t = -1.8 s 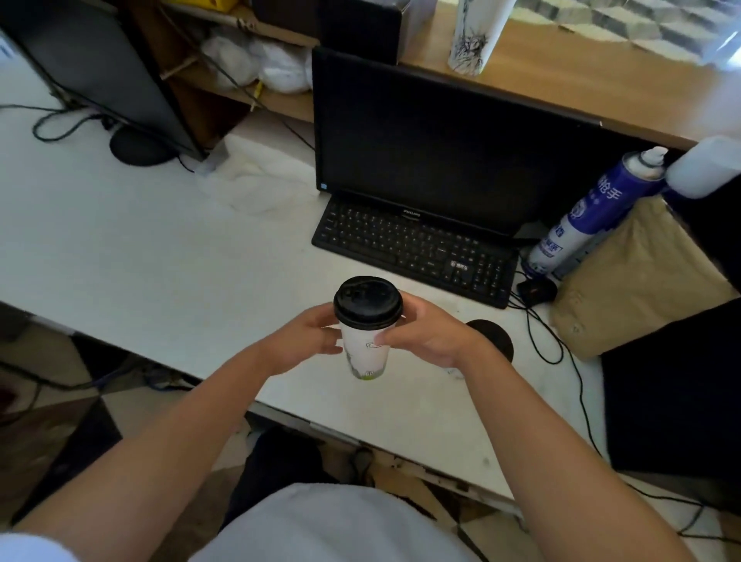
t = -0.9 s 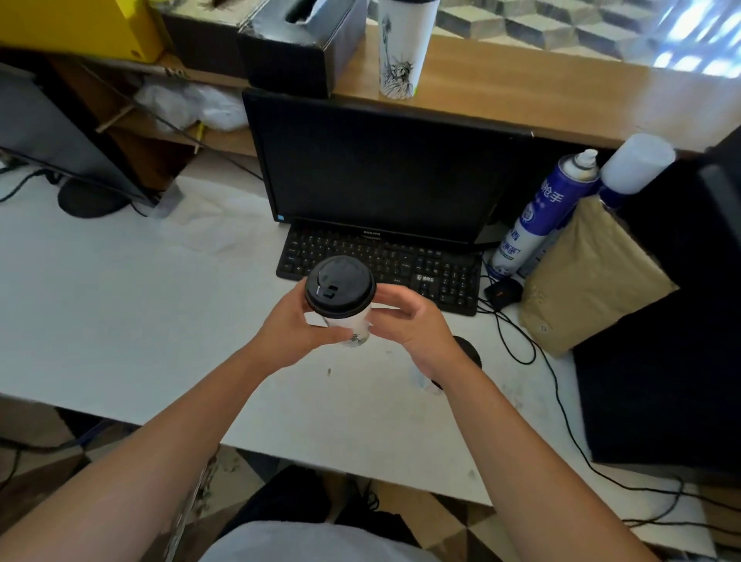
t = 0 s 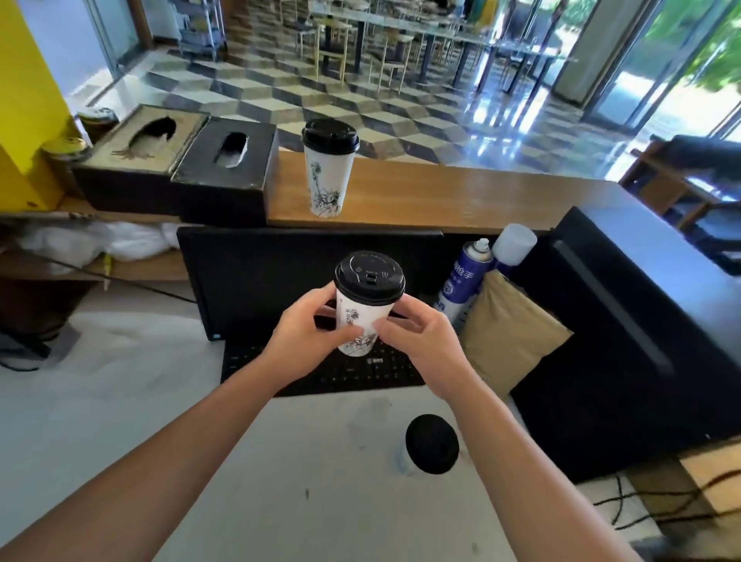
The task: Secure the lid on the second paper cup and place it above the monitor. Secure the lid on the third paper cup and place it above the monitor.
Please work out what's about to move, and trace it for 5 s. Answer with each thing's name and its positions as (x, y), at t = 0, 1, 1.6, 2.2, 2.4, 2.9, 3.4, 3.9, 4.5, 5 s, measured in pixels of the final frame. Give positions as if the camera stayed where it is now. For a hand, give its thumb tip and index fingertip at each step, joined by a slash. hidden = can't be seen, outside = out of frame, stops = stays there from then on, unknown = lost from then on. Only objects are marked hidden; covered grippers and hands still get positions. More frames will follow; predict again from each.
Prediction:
white paper cup with black lid: (365, 304) (422, 170) (409, 171) stops
left hand: (359, 329)/(355, 282) (412, 199)/(401, 145) (397, 194)/(383, 153) (395, 194)/(380, 156) (391, 198)/(367, 168) (406, 222)/(408, 212) (404, 408)/(406, 390) outside/(401, 546) (432, 521)/(428, 509) (423, 537)/(417, 528)
right hand: (377, 321)/(374, 293) (434, 180)/(436, 161) (418, 179)/(421, 165) (414, 189)/(416, 176) (419, 195)/(428, 185) (441, 218)/(443, 205) (446, 407)/(448, 384) (461, 553)/(467, 514) (476, 484)/(464, 440) (442, 461)/(421, 415)

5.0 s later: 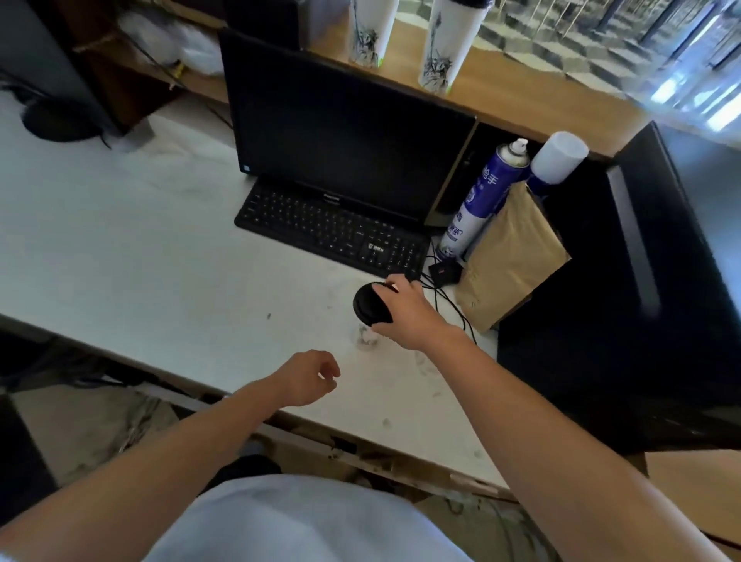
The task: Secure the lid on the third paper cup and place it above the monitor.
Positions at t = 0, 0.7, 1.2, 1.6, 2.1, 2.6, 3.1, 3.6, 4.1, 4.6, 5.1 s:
white paper cup with black lid: (372, 313) (321, 312) (298, 297) (298, 287) (288, 277) (281, 277) (287, 277) (285, 283) (293, 286) (302, 313) (297, 324)
left hand: (333, 377)/(335, 373) (284, 346)/(286, 296) (266, 332)/(272, 295) (265, 320)/(265, 287) (264, 313)/(264, 273) (260, 312)/(263, 271) (259, 314)/(264, 278) (255, 324)/(272, 295) (270, 324)/(287, 283) (268, 290)/(286, 279) (263, 287)/(283, 293)
right hand: (375, 325)/(377, 285) (296, 297)/(334, 274) (275, 279)/(296, 253) (282, 265)/(293, 244) (265, 269)/(287, 229) (251, 267)/(278, 227) (250, 251)/(281, 243) (282, 247)/(282, 241) (267, 263)/(292, 235) (293, 313)/(315, 295) (311, 311)/(304, 303)

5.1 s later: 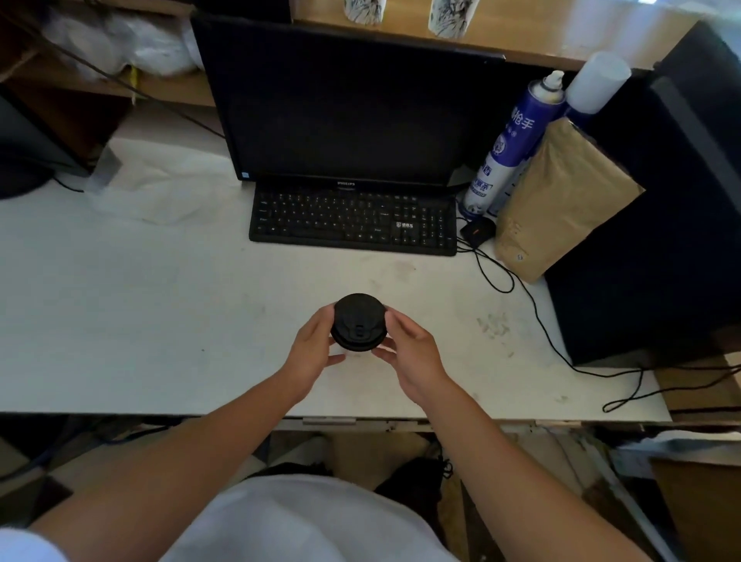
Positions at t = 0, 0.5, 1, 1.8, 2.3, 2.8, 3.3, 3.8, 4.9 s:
left hand: (329, 305)/(347, 304) (329, 308)/(343, 312) (329, 309)/(343, 315) (334, 302)/(343, 288) (333, 307)/(338, 320) (329, 308)/(333, 316) (332, 306)/(338, 299) (325, 308)/(343, 302) (318, 308)/(322, 331)
right hand: (386, 316)/(375, 309) (392, 316)/(376, 317) (393, 313)/(380, 312) (398, 316)/(387, 309) (392, 318)/(376, 313) (392, 317)/(376, 318) (393, 313)/(380, 315) (396, 323)/(387, 322) (383, 318)/(368, 318)

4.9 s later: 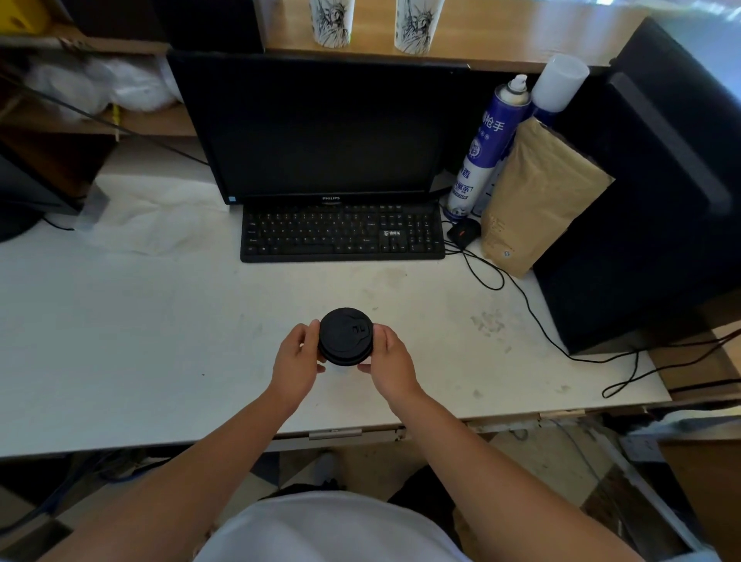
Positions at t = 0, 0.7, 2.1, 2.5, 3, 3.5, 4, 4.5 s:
white paper cup with black lid: (345, 340) (352, 339) (396, 249) (386, 276) (396, 250) (384, 276) (378, 314) (370, 311)
left hand: (313, 321)/(319, 343) (317, 327)/(328, 343) (323, 378)/(286, 338) (322, 378)/(285, 339) (322, 378)/(284, 340) (324, 379)/(287, 339) (338, 359)/(297, 323) (373, 339)/(366, 290)
right hand: (378, 324)/(364, 326) (370, 371)/(377, 343) (404, 270)/(365, 238) (389, 293)/(362, 270) (398, 277)/(369, 233) (371, 303)/(392, 253) (359, 330)/(391, 293) (353, 333)/(391, 297)

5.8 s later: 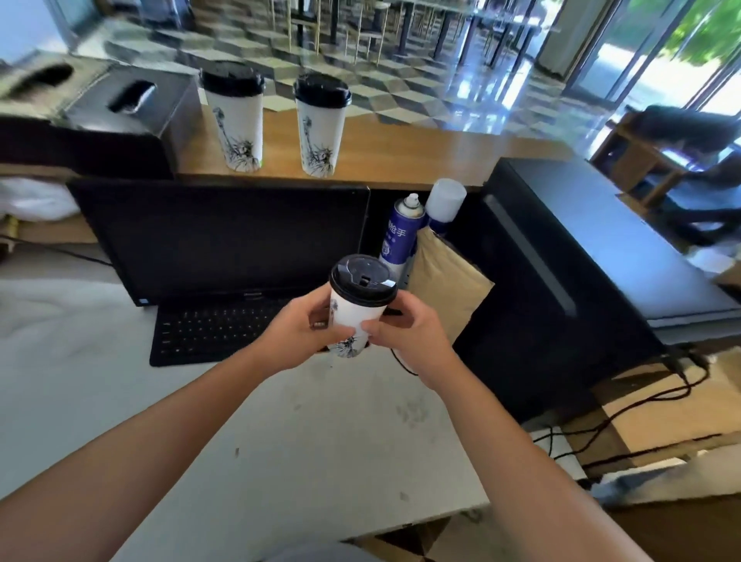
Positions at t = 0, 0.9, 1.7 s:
white paper cup with black lid: (358, 306) (394, 135) (402, 129)
left hand: (348, 333)/(354, 291) (386, 162)/(370, 117) (384, 156)/(376, 115)
right hand: (362, 328)/(371, 298) (405, 143)/(404, 122) (408, 144)/(408, 133)

